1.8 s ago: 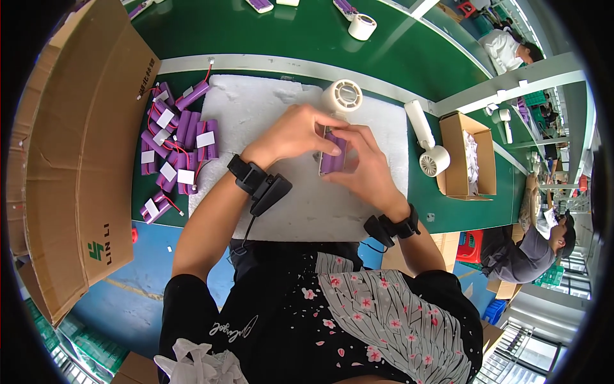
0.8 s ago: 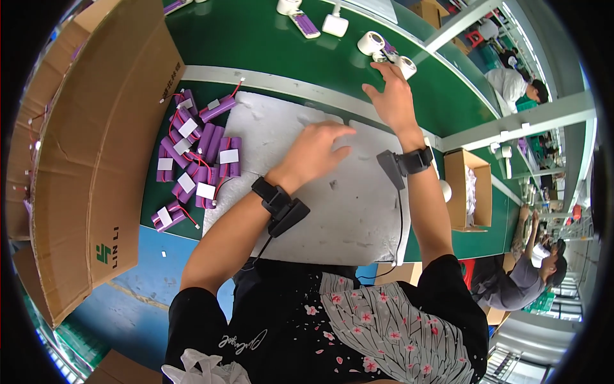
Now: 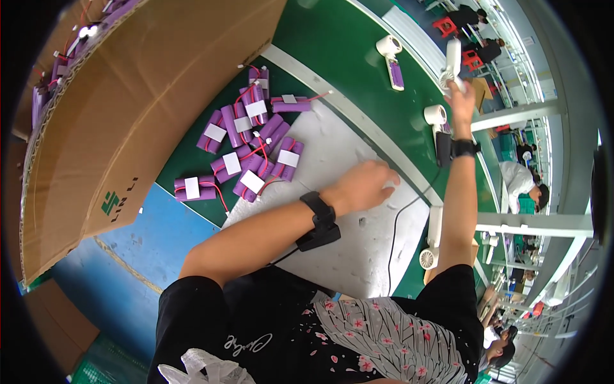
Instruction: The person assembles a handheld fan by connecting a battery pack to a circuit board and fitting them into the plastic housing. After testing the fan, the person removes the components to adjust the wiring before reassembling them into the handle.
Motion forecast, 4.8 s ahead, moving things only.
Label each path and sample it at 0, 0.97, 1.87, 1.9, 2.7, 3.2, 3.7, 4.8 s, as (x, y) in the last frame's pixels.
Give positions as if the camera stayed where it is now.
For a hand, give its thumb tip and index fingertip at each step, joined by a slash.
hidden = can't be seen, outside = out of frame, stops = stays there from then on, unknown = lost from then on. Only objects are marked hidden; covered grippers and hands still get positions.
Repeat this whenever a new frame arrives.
white handheld fan housing: (453, 67) (383, 222) (369, 243) (370, 243) (399, 215) (397, 214) (392, 213) (392, 212)
purple battery pack: (287, 159) (287, 159) (300, 154) (310, 154) (399, 212) hidden hidden hidden
left hand: (389, 187)/(392, 182) (377, 223)/(377, 215) (374, 218)/(374, 213) (374, 218)/(375, 213) (363, 224)/(368, 214) (364, 225)/(369, 216) (358, 215)/(367, 212) (376, 227)/(375, 217)
right hand: (443, 81)/(457, 82) (415, 191)/(410, 171) (316, 159)/(309, 158) (342, 154)/(335, 152) (386, 206)/(388, 209) (371, 223)/(373, 217) (369, 224)/(373, 220) (381, 226)/(378, 220)

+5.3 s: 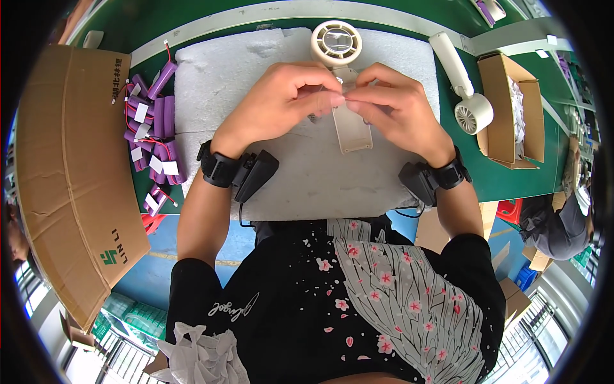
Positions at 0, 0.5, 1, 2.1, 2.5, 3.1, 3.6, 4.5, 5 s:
purple battery pack: hidden hidden hidden hidden hidden hidden (376, 109) (368, 118) (367, 122)
small green circuit board: hidden hidden hidden (327, 88) (323, 86) (327, 80) (330, 80) (340, 80) (343, 78)
left hand: (338, 100)/(336, 99) (333, 101)/(337, 100) (333, 103)/(339, 97) (335, 99)/(338, 93) (324, 102)/(337, 83) (326, 100)/(331, 74) (327, 99)/(334, 74) (327, 92)/(339, 68) (328, 91)/(334, 73)
right hand: (356, 107)/(353, 99) (353, 109)/(351, 105) (348, 109)/(343, 103) (347, 102)/(342, 93) (347, 101)/(340, 92) (347, 101)/(343, 92) (349, 100)/(344, 91) (342, 93)/(344, 69) (343, 91)/(344, 64)

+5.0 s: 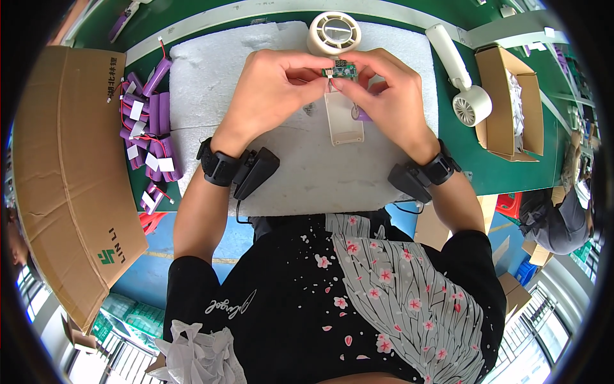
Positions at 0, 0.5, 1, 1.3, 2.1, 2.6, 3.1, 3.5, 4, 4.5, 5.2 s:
white handheld fan housing: (340, 77) (340, 77) (340, 77) (340, 77) (340, 77) (339, 72) (341, 74) (341, 74) (340, 76) (329, 61) (329, 61)
purple battery pack: (365, 111) (365, 111) (365, 111) (365, 111) (365, 111) (365, 111) (365, 111) (365, 111) (365, 111) (369, 81) (371, 90)
small green circuit board: (340, 71) (341, 73) (338, 71) (340, 79) (336, 73) (334, 80) (346, 81) (346, 79) (343, 79) (331, 64) (327, 66)
left hand: (324, 84)/(330, 66) (325, 85)/(331, 68) (321, 87)/(330, 67) (320, 91)/(331, 69) (320, 84)/(333, 70) (321, 80)/(344, 70) (329, 84)/(347, 74) (334, 82)/(344, 72) (335, 84)/(344, 73) (319, 70)/(330, 53) (315, 82)/(331, 63)
right hand: (339, 84)/(340, 57) (337, 85)/(339, 59) (341, 83)/(340, 64) (347, 86)/(344, 73) (348, 83)/(345, 69) (347, 84)/(353, 76) (347, 102)/(351, 69) (347, 102)/(348, 66) (359, 89)/(349, 61) (352, 88)/(349, 59) (382, 98)/(386, 90)

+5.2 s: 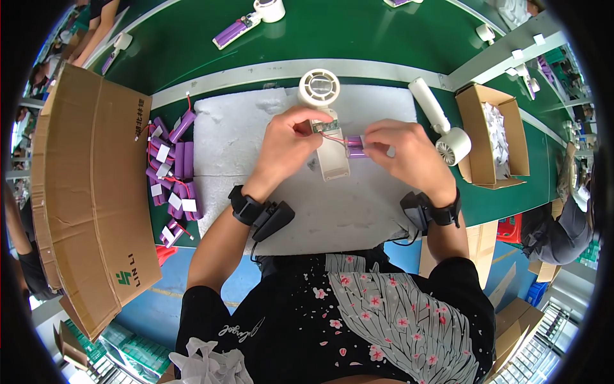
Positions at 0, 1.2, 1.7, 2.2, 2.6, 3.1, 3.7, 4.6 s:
purple battery pack: (360, 147) (358, 146) (364, 147) (364, 147) (367, 161) (366, 164) (350, 166) (334, 161)
white adhesive backing paper: hidden (362, 138) (374, 136) hidden hidden hidden hidden hidden
right hand: (372, 151)/(374, 144) (372, 152)/(374, 150) (391, 138)/(389, 130) (399, 141)/(398, 113) (360, 165)/(353, 144) (381, 186)/(344, 136) (363, 194)/(339, 143) (350, 181)/(340, 155)

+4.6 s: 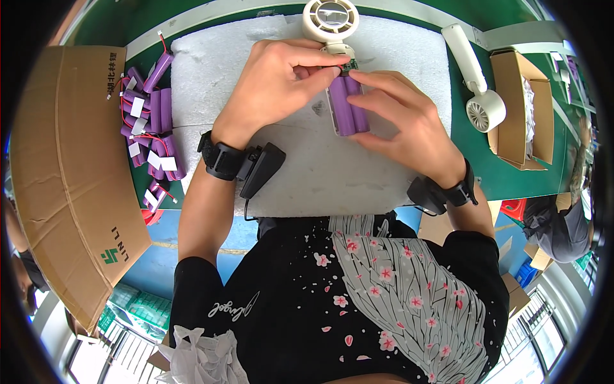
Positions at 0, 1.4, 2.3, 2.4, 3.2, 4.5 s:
white handheld fan housing: (339, 60) (339, 58) (340, 53) (339, 56) (347, 63) outside
purple battery pack: (347, 106) (350, 102) (347, 95) (347, 96) (356, 112) outside
small green circuit board: (346, 67) (340, 65) (336, 63) (334, 64) (347, 73) hidden
white handheld fan housing: (477, 84) (477, 84) (477, 84) (477, 84) (477, 84) (355, 67)
left hand: (329, 72)/(343, 56) (332, 82)/(342, 56) (337, 87)/(344, 57) (337, 88)/(344, 59) (344, 100)/(355, 67) (176, 30)/(173, 38)
right hand: (365, 132)/(356, 99) (362, 124)/(377, 111) (360, 115)/(351, 69) (360, 114)/(349, 68) (360, 132)/(350, 92) (378, 94)/(366, 92)

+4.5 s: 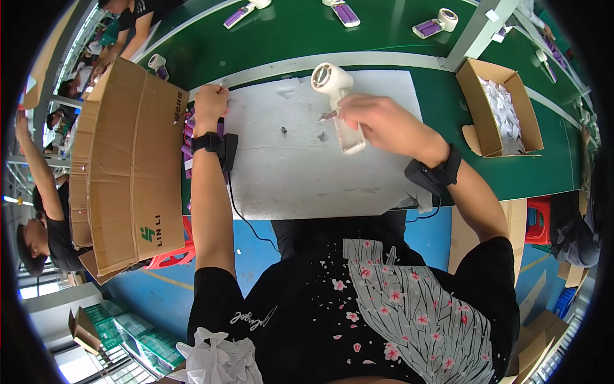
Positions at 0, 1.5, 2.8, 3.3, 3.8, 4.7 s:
white handheld fan housing: (340, 104) (350, 113) stops
purple battery pack: hidden (368, 125) (380, 132) (380, 131) (380, 130) (392, 128)
small green circuit board: (327, 116) (333, 122) (337, 127) (344, 122) (343, 121) (337, 115)
left hand: (227, 87)/(224, 93) (337, 131)/(341, 121) (333, 131)/(344, 123) (344, 132)/(352, 122) (344, 134)/(348, 123) (341, 117)/(345, 117)
right hand: (360, 121)/(349, 119) (357, 124)/(360, 112) (357, 134)/(356, 124) (358, 134)/(356, 123) (359, 134)/(357, 121) (359, 122)/(356, 116)

